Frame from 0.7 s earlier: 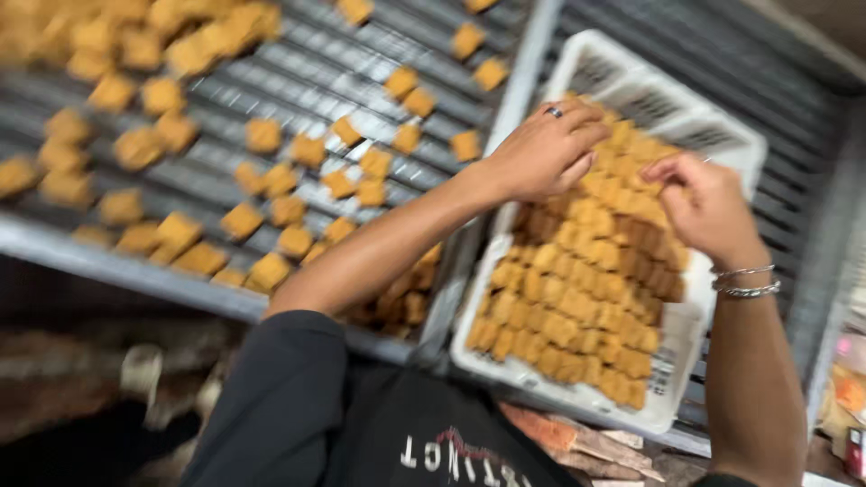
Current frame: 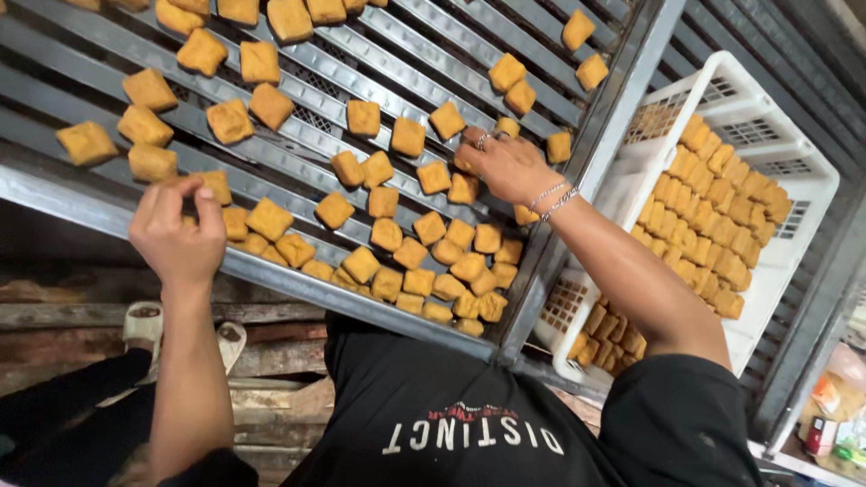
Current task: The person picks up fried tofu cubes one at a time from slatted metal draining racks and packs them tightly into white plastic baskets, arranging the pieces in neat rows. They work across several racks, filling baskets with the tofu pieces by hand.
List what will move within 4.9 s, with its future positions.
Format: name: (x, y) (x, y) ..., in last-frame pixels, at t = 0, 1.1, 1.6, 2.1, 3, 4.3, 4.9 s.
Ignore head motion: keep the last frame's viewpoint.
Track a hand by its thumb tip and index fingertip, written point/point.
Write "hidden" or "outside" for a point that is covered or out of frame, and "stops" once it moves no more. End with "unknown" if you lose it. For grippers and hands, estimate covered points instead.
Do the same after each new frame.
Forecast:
stack of fried tofu cubes: (467, 160) (440, 135) (399, 133) (351, 85) hidden hidden hidden
stack of fried tofu cubes: hidden hidden hidden hidden hidden (281, 90) (236, 35)
left hand: (200, 192)/(200, 191) (212, 189)/(207, 186) (216, 183)/(210, 183) (174, 202)/(180, 192) (193, 181)/(192, 183) (204, 178)/(205, 180) (205, 188)/(206, 186)
right hand: (487, 166)/(472, 157) (435, 167)/(445, 131) (413, 159)/(396, 128) (355, 136)/(344, 69) (444, 198)/(426, 171) (273, 118)/(260, 78) (253, 82)/(194, 23)

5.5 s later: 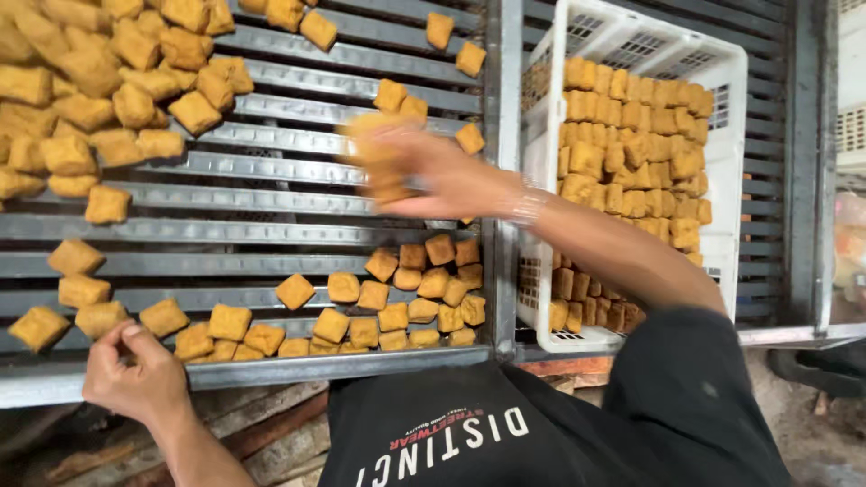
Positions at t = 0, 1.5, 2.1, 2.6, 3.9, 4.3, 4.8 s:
stack of fried tofu cubes: hidden (386, 96) outside outside hidden hidden hidden
stack of fried tofu cubes: hidden hidden hidden hidden (163, 3) (436, 21) (668, 159)
left hand: (130, 342)/(130, 330) (147, 331)/(151, 334) (159, 339)/(159, 337) (165, 341)/(163, 338) (158, 328)/(158, 325) (142, 340)/(147, 336) (153, 314)/(152, 313)
right hand: (385, 214)/(369, 147) (402, 114)/(393, 94) (317, 32)/outside outside (195, 45)/outside (436, 73)/outside (696, 151)/(726, 119)

